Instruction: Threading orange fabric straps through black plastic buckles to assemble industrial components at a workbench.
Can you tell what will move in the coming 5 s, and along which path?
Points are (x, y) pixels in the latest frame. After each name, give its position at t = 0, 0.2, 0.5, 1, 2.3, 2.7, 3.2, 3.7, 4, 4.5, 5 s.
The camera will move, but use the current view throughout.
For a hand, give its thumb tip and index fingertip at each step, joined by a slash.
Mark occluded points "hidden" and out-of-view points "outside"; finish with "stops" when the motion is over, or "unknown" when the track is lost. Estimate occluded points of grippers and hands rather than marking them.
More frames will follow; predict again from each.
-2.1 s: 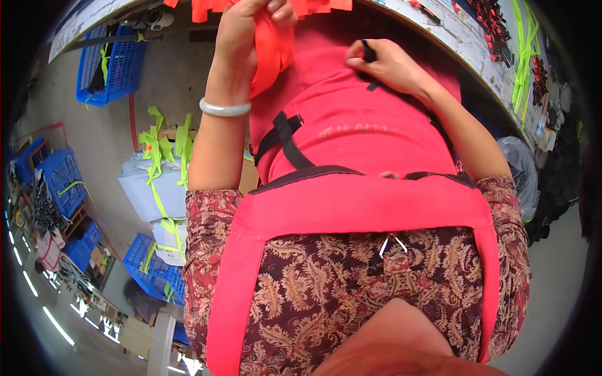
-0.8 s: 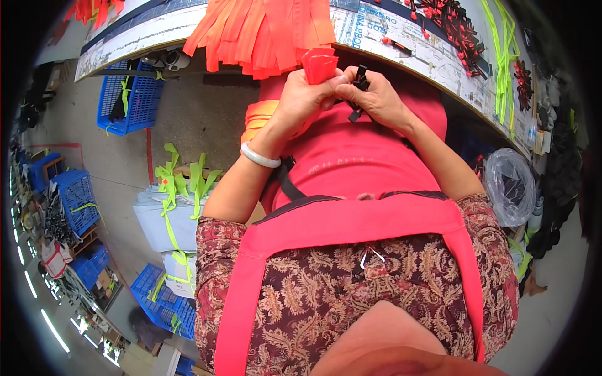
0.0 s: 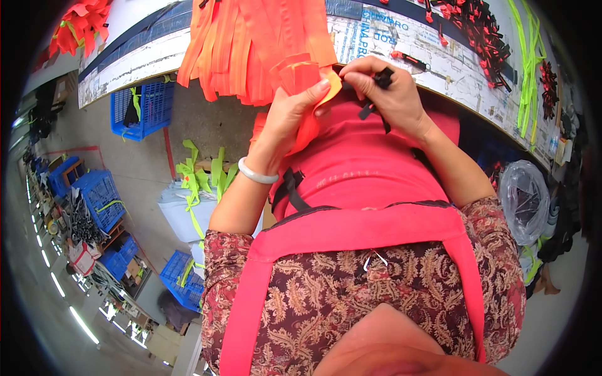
bundle of orange fabric straps: (299, 79) (305, 87) (295, 84) (311, 91) (323, 86) (319, 82) (309, 75) (287, 86) (281, 81) (285, 85) (290, 84)
bunch of black plastic buckles: (382, 81) (375, 81) (377, 91) (371, 94) (382, 93) (375, 93) (382, 103) (397, 73) (375, 88) (374, 88) (371, 85)
orange fabric strap: (329, 88) (331, 86) (328, 104) (332, 95) (338, 102) (336, 101) (336, 97) (342, 90) (334, 93) (331, 101) (334, 104)
black plastic buckle: hidden hidden hidden hidden hidden hidden hidden (340, 111) (335, 111) (336, 119) (338, 123)
left hand: (325, 83)/(329, 80) (331, 91)/(329, 84) (312, 80)/(313, 76) (336, 102)/(333, 92) (339, 93)/(344, 91) (336, 89)/(340, 83) (331, 83)/(334, 75) (325, 93)/(326, 84) (317, 89)/(320, 83) (319, 96)/(323, 90) (324, 98)/(328, 93)
right hand: (351, 80)/(346, 76) (346, 87)/(341, 90) (351, 91)/(348, 97) (347, 97)/(347, 105) (352, 93)/(346, 81) (354, 93)/(342, 77) (355, 89)/(349, 71) (360, 76)/(353, 73) (343, 94)/(339, 90) (341, 106)/(344, 104) (342, 110)/(344, 107)

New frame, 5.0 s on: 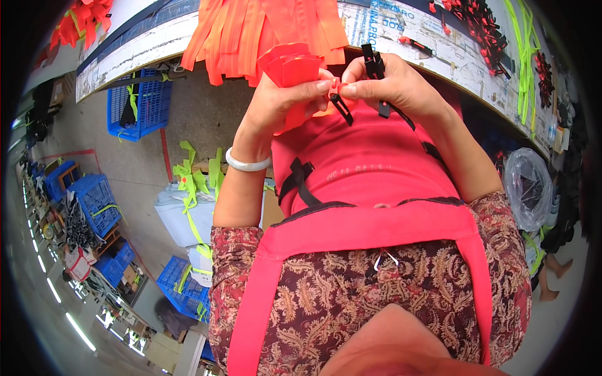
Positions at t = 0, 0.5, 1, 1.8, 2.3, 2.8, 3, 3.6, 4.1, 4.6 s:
bundle of orange fabric straps: (291, 68) (292, 65) (301, 69) (302, 83) (308, 83) (298, 80) (289, 79) (290, 76) (304, 89) (313, 93)
bunch of black plastic buckles: (374, 68) (373, 63) (378, 61) (375, 93) (376, 87) (376, 72) (374, 77) (374, 74) (374, 84) (379, 91)
orange fabric strap: (337, 87) (335, 84) (335, 71) (332, 83) (334, 82) (336, 76) (334, 81) (335, 85) stops
black plastic buckle: (341, 108) (340, 104) (344, 92) (332, 101) (335, 100) (332, 100) (323, 100) (328, 100) (335, 102) (334, 102)
left hand: (326, 82)/(330, 78) (325, 78)/(327, 75) (334, 79)/(333, 74) (331, 89)/(333, 82) (335, 86)/(336, 78) (331, 84)/(332, 75) (324, 76)/(325, 69) (320, 79)/(325, 71) (331, 90)/(333, 83) (334, 92)/(339, 83)
right hand: (346, 92)/(347, 92) (344, 85)/(345, 88) (345, 74)/(343, 74) (334, 94)/(335, 81) (337, 91)/(339, 79) (344, 78)/(345, 76) (343, 82)/(345, 84) (343, 85)/(343, 86) (338, 86)/(336, 80) (340, 99)/(341, 80)

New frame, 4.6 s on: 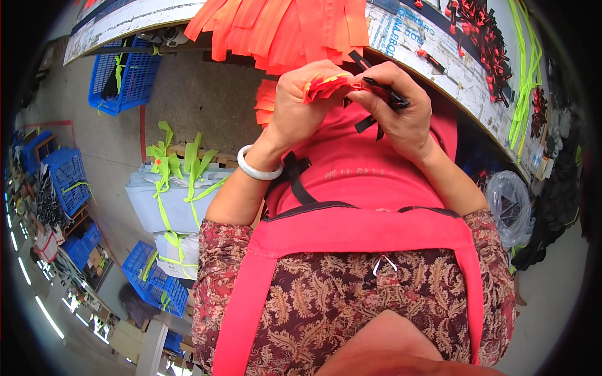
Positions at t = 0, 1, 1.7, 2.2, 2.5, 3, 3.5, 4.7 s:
bundle of orange fabric straps: (326, 87) (331, 89) (331, 83) (320, 67) (302, 70) (306, 61) (300, 70) (242, 49)
bunch of black plastic buckles: (395, 99) (394, 100) (392, 94) (379, 87) (377, 87) (382, 81) (366, 88) outside
orange fabric strap: (356, 86) (357, 87) (354, 85) (346, 80) (342, 78) (347, 69) (334, 78) (341, 6)
black plastic buckle: (346, 101) (350, 106) (347, 107) (336, 93) (336, 92) (336, 87) hidden outside
left hand: (347, 91)/(355, 83) (351, 92)/(356, 89) (353, 88)/(354, 85) (349, 80)/(349, 77) (339, 77)/(338, 76) (344, 65)/(341, 61) (336, 72)/(332, 73) (279, 39)/(279, 36)
right hand: (354, 98)/(359, 80) (354, 99)/(361, 85) (353, 95)/(356, 83) (345, 88)/(349, 79) (342, 90)/(346, 80) (344, 81)/(346, 68) (334, 87)/(337, 78) outside

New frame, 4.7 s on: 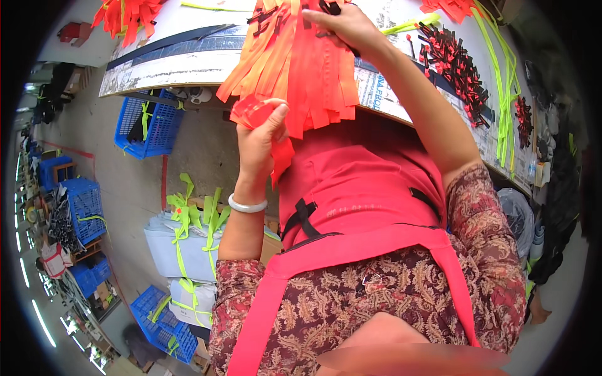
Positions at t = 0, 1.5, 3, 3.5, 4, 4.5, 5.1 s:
bundle of orange fabric straps: (256, 114) (276, 125) (316, 128) (317, 133) (316, 134) (324, 138) (315, 133)
bunch of black plastic buckles: (330, 9) (375, 116) (372, 111) (370, 121) (365, 143) (363, 148) (360, 160)
orange fabric strap: hidden (320, 150) (324, 163) (327, 162) (330, 167) (331, 171) (329, 165)
left hand: (281, 107)/(282, 104) (279, 102)/(296, 100) (338, 144)/(337, 140) (337, 146)/(338, 140) (335, 147)/(339, 144) (338, 150)/(341, 147) (335, 144)/(337, 143)
right hand: (306, 16)/(311, 18) (346, 121)/(349, 121) (357, 110)/(352, 121) (351, 125)/(345, 128) (345, 147)/(347, 143) (344, 154)/(348, 142) (350, 150)/(345, 140)

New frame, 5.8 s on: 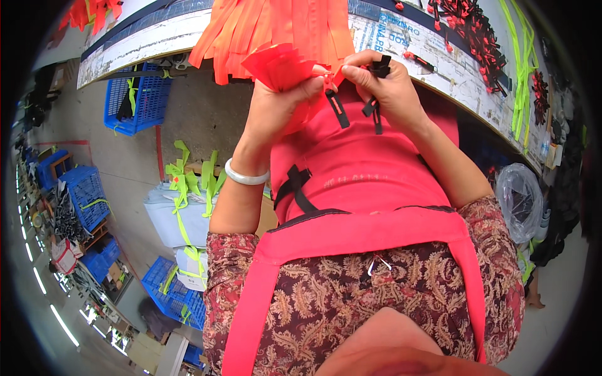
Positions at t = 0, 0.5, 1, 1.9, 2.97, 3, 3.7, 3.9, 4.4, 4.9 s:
bundle of orange fabric straps: (280, 69) (277, 65) (282, 71) (289, 76) (291, 74) (291, 74) (291, 78) (292, 80) (295, 78) (303, 87)
bunch of black plastic buckles: (379, 70) (383, 66) (369, 82) (368, 84) (366, 85) (365, 85) (363, 89) (362, 91) (370, 83) (365, 99)
orange fabric strap: (336, 79) (337, 83) (328, 93) (329, 107) (328, 106) (328, 106) (327, 112) (326, 114) (329, 107) (325, 112)
black plastic buckle: (338, 108) (328, 107) (333, 115) (341, 122) (344, 114) (345, 115) (341, 118) (340, 121) (345, 109) (344, 115)
left hand: (321, 77)/(324, 71) (312, 79)/(317, 74) (318, 88)/(322, 83) (323, 94)/(326, 93) (321, 92)/(325, 89) (322, 92)/(325, 89) (319, 97)/(324, 94) (321, 98)/(324, 96) (326, 94)/(326, 90) (330, 98)/(330, 82)
right hand: (347, 71)/(343, 71) (350, 66)/(346, 68) (339, 93)/(341, 93) (338, 103)/(344, 105) (336, 97)/(340, 100) (336, 97)/(340, 100) (337, 102)/(339, 102) (337, 104)/(340, 104) (339, 90)/(339, 90) (334, 102)/(333, 88)

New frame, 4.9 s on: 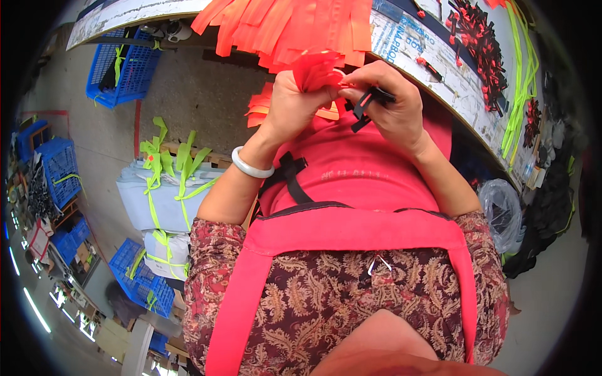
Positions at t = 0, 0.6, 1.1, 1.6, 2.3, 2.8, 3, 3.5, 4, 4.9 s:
bundle of orange fabric straps: (315, 72) (324, 80) (327, 82) (334, 80) (336, 82) (329, 75) (337, 69) (370, 66) (376, 58) (274, 46)
bunch of black plastic buckles: (380, 96) (383, 100) (382, 99) (385, 99) (389, 99) (393, 99) (404, 91) (419, 79) (438, 87) (398, 64)
orange fabric strap: (334, 102) (334, 111) (333, 112) (336, 112) (338, 113) (340, 111) (357, 103) (381, 105) (406, 92) (343, 75)
black plastic buckle: (354, 108) (353, 114) (354, 114) (358, 115) (360, 118) (364, 114) (373, 108) (399, 92) (400, 97) (369, 5)
left hand: (340, 89)/(344, 73) (346, 94)/(348, 84) (347, 93)/(350, 83) (350, 92)/(356, 83) (350, 93)/(356, 87) (355, 94)/(358, 85) (362, 86)/(366, 86) (392, 78)/(398, 80) (403, 77)/(403, 78) (309, 47)/(314, 43)

